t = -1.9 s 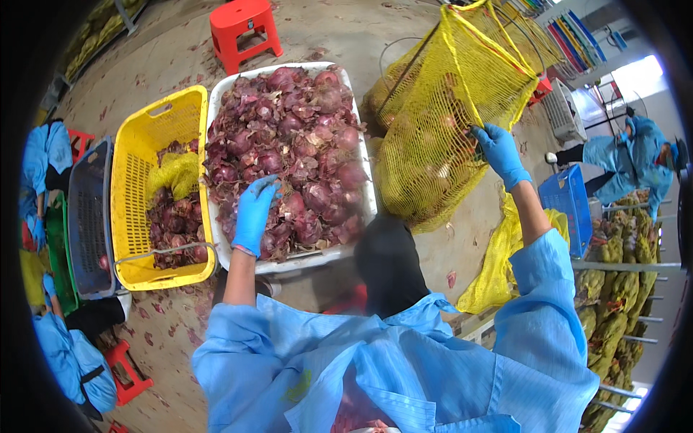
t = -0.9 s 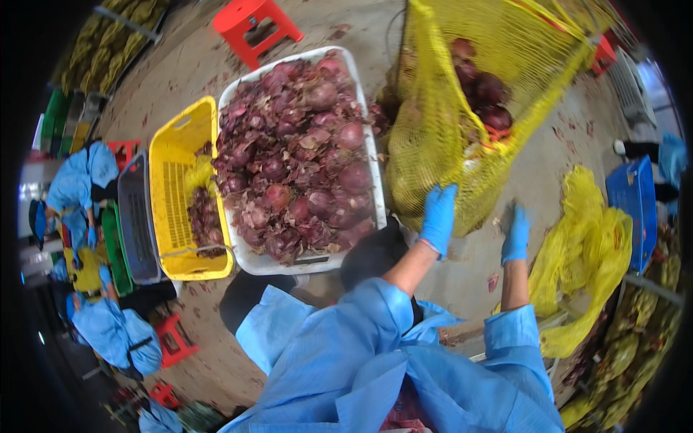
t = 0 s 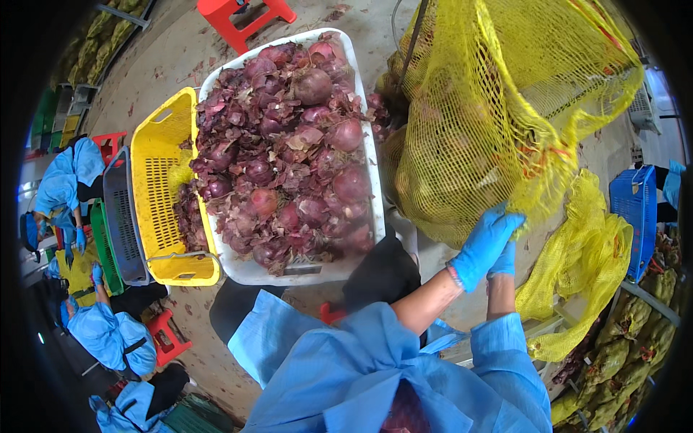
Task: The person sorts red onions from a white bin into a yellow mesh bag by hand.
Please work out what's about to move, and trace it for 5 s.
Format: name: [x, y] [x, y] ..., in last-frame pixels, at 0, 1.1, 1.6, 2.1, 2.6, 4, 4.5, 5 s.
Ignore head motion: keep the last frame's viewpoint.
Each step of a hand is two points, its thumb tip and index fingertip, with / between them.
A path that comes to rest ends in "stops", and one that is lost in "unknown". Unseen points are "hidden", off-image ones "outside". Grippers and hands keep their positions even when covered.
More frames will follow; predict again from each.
yellow mesh bag: [500, 124] [470, 103] stops
red onion with loose skin: hidden hidden hidden hidden [397, 106] hidden hidden [339, 84]
large red onion: hidden hidden hidden hidden [320, 216] [240, 229] [242, 226] [236, 220]
left hand: [516, 221]/[523, 215] [352, 203]/[350, 181] [317, 253]/[309, 242] [316, 260]/[306, 243] [317, 252]/[308, 240] [204, 225]/[233, 212] [198, 232]/[225, 209] [193, 212]/[213, 195]
right hand: [506, 228]/[495, 216] [445, 254]/[435, 260] [380, 112]/[377, 113] [382, 134]/[391, 135] [380, 107]/[403, 101] [401, 93]/[393, 97] [391, 55]/[384, 60] [340, 63]/[347, 61]

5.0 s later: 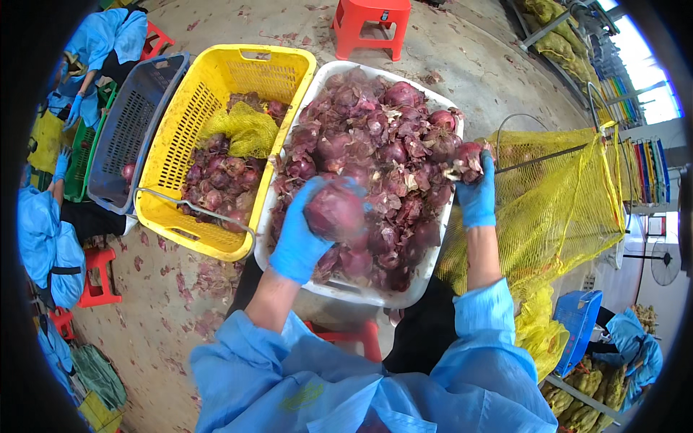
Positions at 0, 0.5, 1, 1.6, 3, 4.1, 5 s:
red onion with loose skin: [468, 161] [397, 200] [412, 191] [616, 160] hidden hidden hidden
large red onion: [334, 211] [372, 246] [372, 246] [377, 209] [353, 201] [353, 204] [340, 196]
left hand: [315, 179]/[349, 179] [379, 214]/[391, 204] [373, 213]/[383, 201] [365, 195]/[381, 188] [327, 178]/[351, 178] [355, 205]/[353, 177] [324, 192]/[335, 167]
right hand: [486, 154]/[477, 149] [422, 200]/[409, 183] [410, 203]/[419, 169] [629, 181]/[620, 169] [366, 209]/[370, 192] [383, 198]/[375, 184] [350, 208]/[357, 172]

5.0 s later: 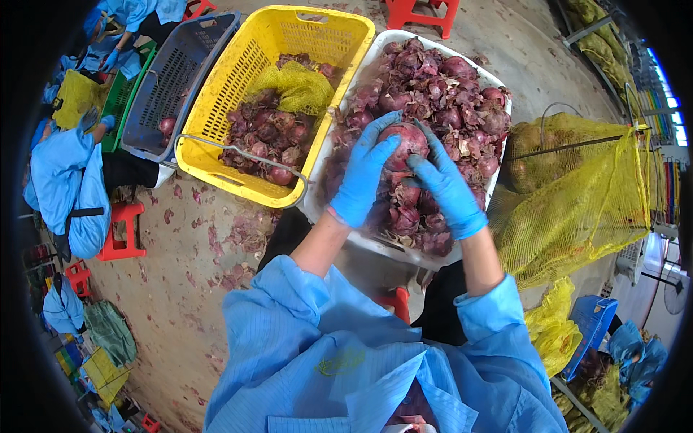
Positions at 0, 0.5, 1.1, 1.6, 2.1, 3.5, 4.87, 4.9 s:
large red onion: [403, 146] [577, 169] hidden hidden hidden hidden hidden hidden
red onion: [474, 198] [474, 198] [474, 198] [479, 191] [428, 170] [284, 93] hidden hidden
red onion: hidden hidden [491, 165] [491, 165] [491, 165] [486, 156] [570, 190] [590, 199]
left hand: [393, 138]/[401, 118] [376, 130]/[400, 125] [368, 121]/[389, 120] [412, 150]/[419, 148] [412, 144]/[431, 146] [359, 119]/[387, 120] [442, 184]/[441, 150] [439, 182]/[439, 152]
right hand: [417, 155]/[420, 126] [597, 189]/[578, 160] [525, 178]/[528, 162] [466, 205]/[478, 182] [446, 185]/[450, 155] [474, 164]/[492, 151] [585, 198]/[576, 189] [599, 203]/[593, 194]

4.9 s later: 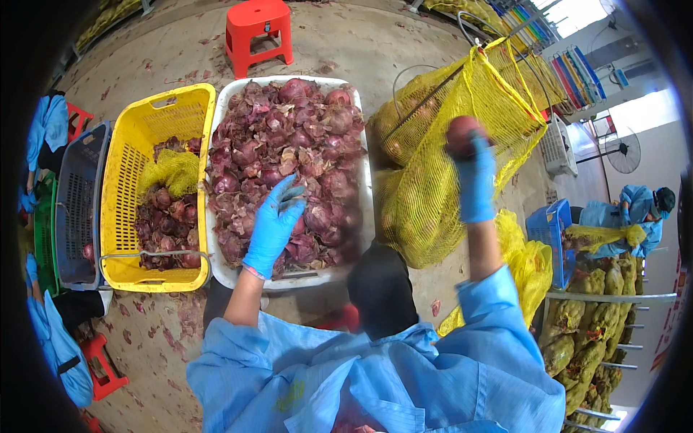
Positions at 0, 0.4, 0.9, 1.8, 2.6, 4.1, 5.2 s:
red onion: [338, 119] [338, 119] [336, 114] [294, 179] [529, 79] hidden hidden
red onion: hidden hidden hidden hidden hidden [239, 156] [151, 209]
left hand: [303, 204]/[294, 178] [294, 202]/[294, 188] [252, 190]/[262, 181] [293, 186]/[287, 161] [253, 175]/[257, 163] [212, 193]/[225, 178] [162, 205]/[181, 190]
right hand: [468, 134]/[461, 130] [496, 147]/[500, 143] [332, 124]/[347, 99] [321, 155]/[294, 173] [538, 83]/[520, 74] [244, 158]/[236, 137] [272, 169]/[264, 137]

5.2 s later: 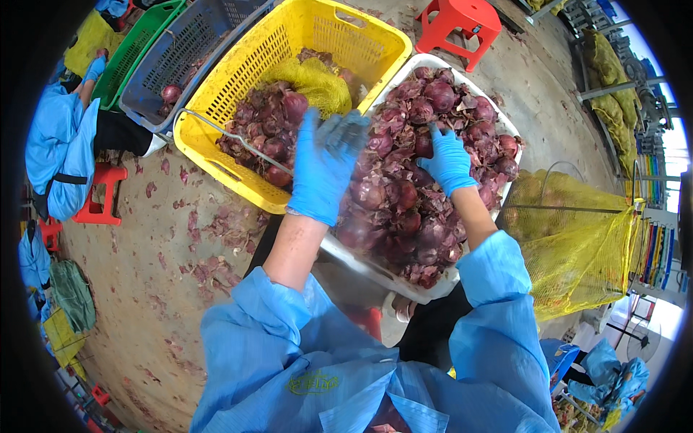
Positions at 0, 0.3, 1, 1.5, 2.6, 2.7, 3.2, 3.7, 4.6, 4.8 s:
red onion: [426, 144] [417, 131] [297, 120] [297, 120] [297, 120] [297, 120] [297, 120] [297, 120] hidden hidden
red onion: hidden hidden [415, 108] [400, 161] [347, 143] [329, 134] [349, 169] [390, 181] [421, 193] [427, 190]
red onion: hidden hidden hidden hidden hidden hidden [403, 162] [427, 173] [646, 246] hidden
left hand: [311, 113]/[340, 114] [355, 129]/[371, 126] [317, 118]/[339, 118] [380, 143]/[390, 134] [322, 126]/[341, 123] [304, 121]/[323, 116] [341, 136]/[354, 126] [422, 203]/[417, 142] [409, 172]/[425, 173] [420, 171]/[435, 167]
right hand: [422, 160]/[435, 126] [422, 140]/[433, 131] [416, 123]/[417, 93] [426, 148]/[408, 137] [397, 127]/[391, 118] [384, 136]/[388, 120] [406, 157]/[407, 144] [475, 161]/[451, 136] [647, 245]/[644, 227] [590, 209]/[579, 188]

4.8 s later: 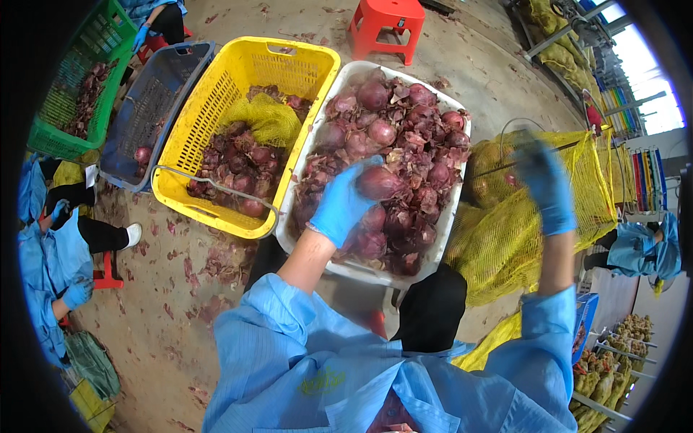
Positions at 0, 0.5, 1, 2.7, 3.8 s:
red onion: [376, 182] [491, 187] hidden hidden hidden
pinkish red onion: [381, 132] [381, 132] [381, 132] [381, 132] [365, 144]
left hand: [363, 167]/[378, 160] [375, 171]/[392, 167] [316, 146]/[328, 137] [353, 155]/[359, 144] [318, 149]/[317, 137]
right hand: [542, 150]/[526, 135] [502, 189]/[497, 175] [535, 187]/[544, 170] [606, 157]/[606, 147] [370, 137]/[369, 145]

